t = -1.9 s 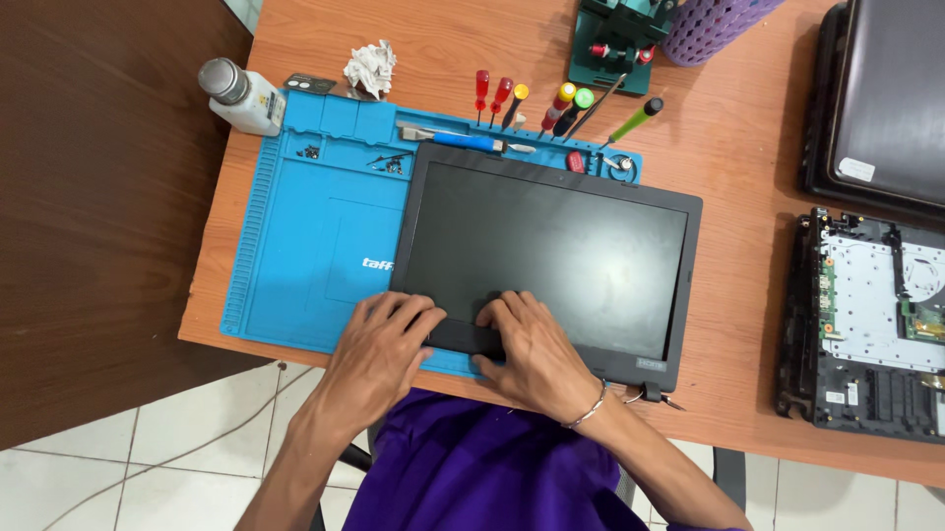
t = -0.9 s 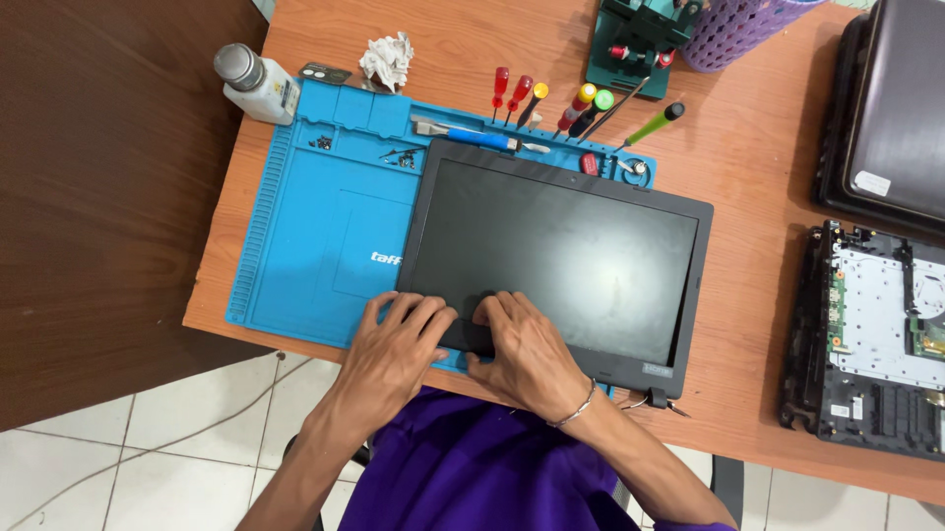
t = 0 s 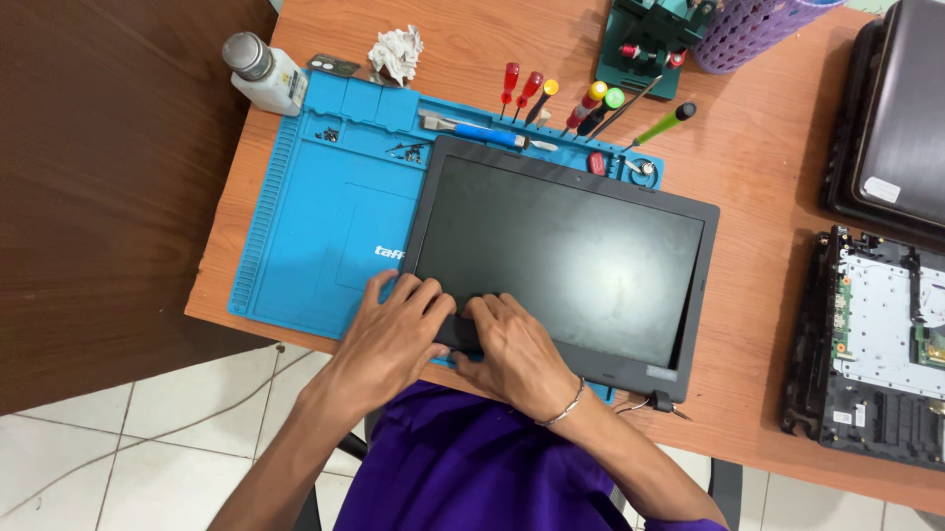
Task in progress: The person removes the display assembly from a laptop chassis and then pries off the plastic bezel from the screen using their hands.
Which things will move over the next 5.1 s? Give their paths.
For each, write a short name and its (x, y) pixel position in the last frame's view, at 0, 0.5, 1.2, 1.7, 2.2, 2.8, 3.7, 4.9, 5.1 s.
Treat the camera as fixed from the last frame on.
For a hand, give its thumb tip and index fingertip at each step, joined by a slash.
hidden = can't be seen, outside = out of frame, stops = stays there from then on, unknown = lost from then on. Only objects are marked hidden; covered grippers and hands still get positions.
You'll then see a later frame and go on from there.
black Acer plastic screen bezel: (558, 265) (550, 263) (554, 265) (560, 268) (557, 269) (550, 275) (544, 273) stops
laptop LCD display assembly: (558, 264) (550, 260) (554, 262) (560, 265) (558, 266) (550, 272) (545, 270) stops
left hand: (442, 348)/(447, 310) (411, 290)/(395, 253) (424, 234)/(403, 223) (427, 202)/(422, 198) (420, 199)/(418, 191) (435, 167)/(430, 160) (451, 162)/(444, 135) (470, 161)/(461, 142) (475, 166)/(473, 141)
right hand: (461, 354)/(475, 322) (455, 353)/(473, 321) (445, 354)/(456, 314) (450, 314)/(464, 293) (474, 171)/(479, 143) (473, 168)/(483, 148) (471, 164)/(480, 147) (540, 181)/(553, 164) (550, 186)/(565, 171)

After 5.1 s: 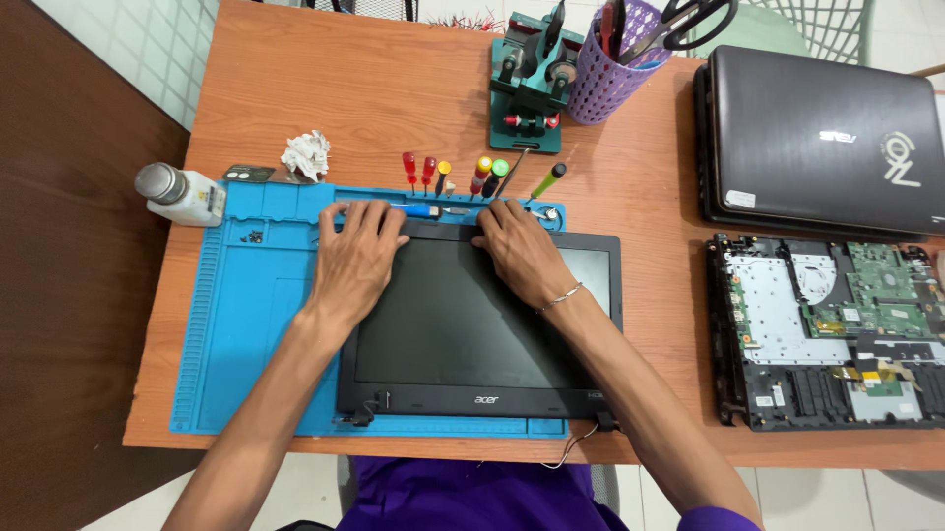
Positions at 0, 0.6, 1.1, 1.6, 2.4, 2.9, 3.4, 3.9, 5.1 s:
left hand: (405, 238)/(398, 217) (432, 244)/(412, 216) (438, 244)/(425, 218) (439, 247)/(444, 230) (470, 243)/(470, 225) (487, 245)/(483, 224) (513, 243)/(503, 219) (545, 240)/(533, 226) (597, 244)/(592, 225)
right hand: (476, 242)/(486, 227) (479, 247)/(485, 230) (479, 248)/(483, 229) (483, 244)/(485, 228) (496, 248)/(496, 225) (521, 246)/(523, 224) (560, 246)/(569, 228) (575, 247)/(581, 227) (609, 245)/(622, 224)

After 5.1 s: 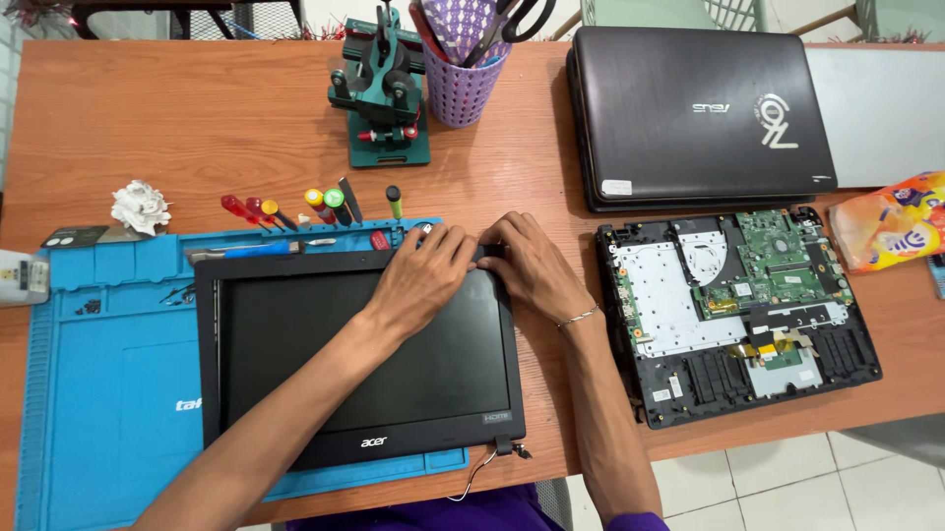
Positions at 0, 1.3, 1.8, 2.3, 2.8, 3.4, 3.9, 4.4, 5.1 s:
black Acer plastic screen bezel: (359, 354) (370, 356) (374, 360) (377, 358) (379, 348) (371, 349) (370, 368) (401, 364) (580, 337)
laptop LCD display assembly: (359, 351) (385, 332) stops
left hand: (469, 264)/(460, 244) (194, 342)/(168, 316) (202, 389)/(199, 376) (200, 414)/(201, 393) (194, 413)/(196, 391) (187, 417)/(188, 395) (199, 422)/(193, 402) (228, 418)/(225, 405) (424, 363)/(417, 350)
right hand: (481, 264)/(490, 241) (506, 249)/(502, 252) (517, 266)/(512, 264) (532, 362)/(527, 323) (535, 354)/(535, 317) (533, 353)/(531, 319) (534, 354)/(534, 336) (572, 372)/(576, 330) (767, 368)/(759, 341)

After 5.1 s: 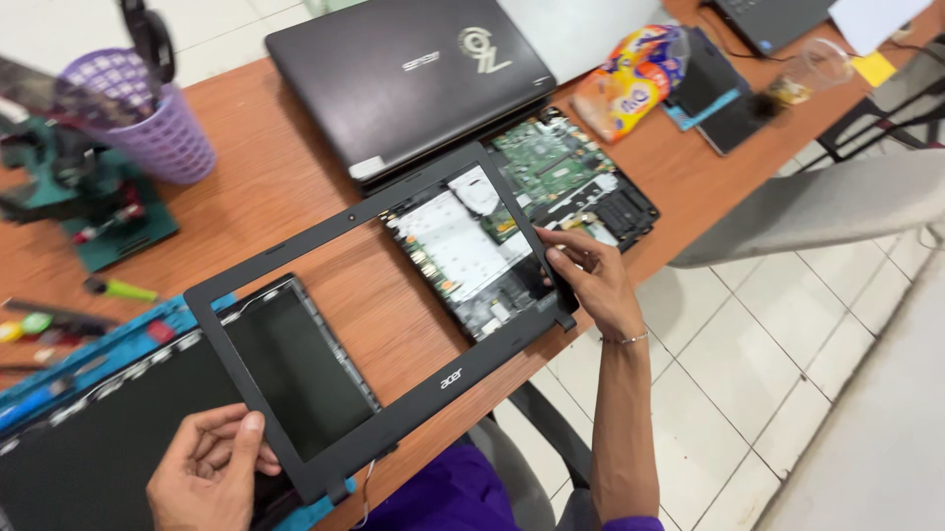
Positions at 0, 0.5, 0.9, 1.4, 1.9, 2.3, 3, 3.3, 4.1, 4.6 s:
black Acer plastic screen bezel: (387, 313) (487, 242) (508, 226) (513, 219) (508, 216) (510, 215) (512, 218) (527, 218) stops
laptop LCD display assembly: (177, 428) (177, 428) (177, 428) (177, 428) (177, 428) (177, 428) (177, 428) (177, 428) (177, 428) (283, 394)
left hand: (253, 419)/(246, 410) (382, 332)/(380, 330) (414, 300)/(413, 302) (418, 284)/(419, 291) (417, 283)/(417, 291) (421, 281)/(419, 292) (428, 281)/(424, 297) (421, 279)/(415, 292) (282, 350)/(290, 362) (79, 529)/outside
right hand: (548, 253)/(537, 233) (617, 189)/(609, 175) (621, 173)/(614, 163) (618, 168)/(611, 159) (615, 170)/(609, 160) (616, 171)/(610, 159) (620, 175)/(616, 158) (625, 168)/(625, 152) (477, 274)/(460, 248) (383, 332)/(382, 302)

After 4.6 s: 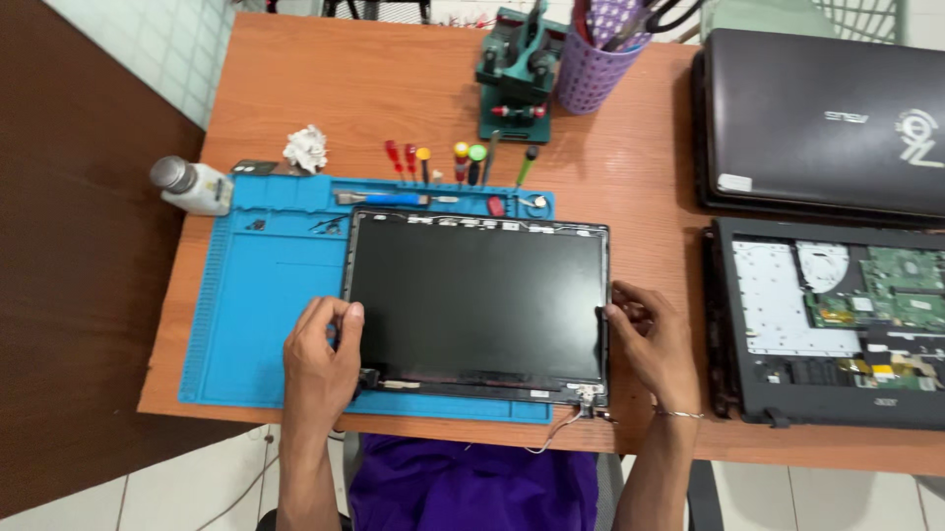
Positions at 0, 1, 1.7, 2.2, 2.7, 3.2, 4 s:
laptop LCD display assembly: (478, 305) (447, 298) (441, 292) (446, 290) (447, 290) (446, 288) (438, 292)
left hand: (358, 306)/(351, 319) (284, 312)/(282, 296) (264, 316)/(272, 295) (319, 380)/(319, 364) (366, 400)/(347, 363) (396, 396)/(375, 358) (400, 380)/(393, 359)
right hand: (607, 309)/(617, 284) (559, 294)/(564, 268) (553, 287)/(556, 260) (549, 289)/(558, 257) (546, 292)/(555, 256) stops

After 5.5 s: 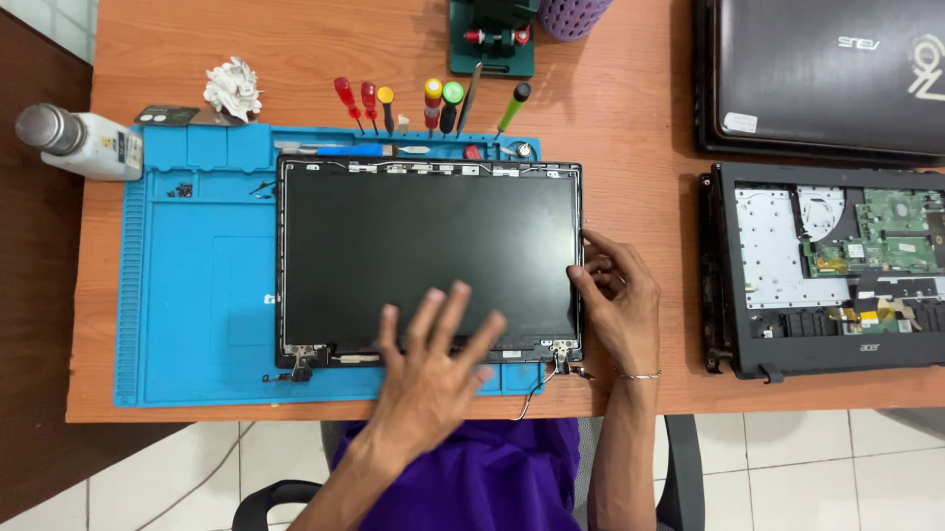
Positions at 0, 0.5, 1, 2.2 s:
left hand: (487, 366)/(487, 312) (493, 365)/(494, 307) (528, 375)/(542, 322) (521, 333)/(513, 331)

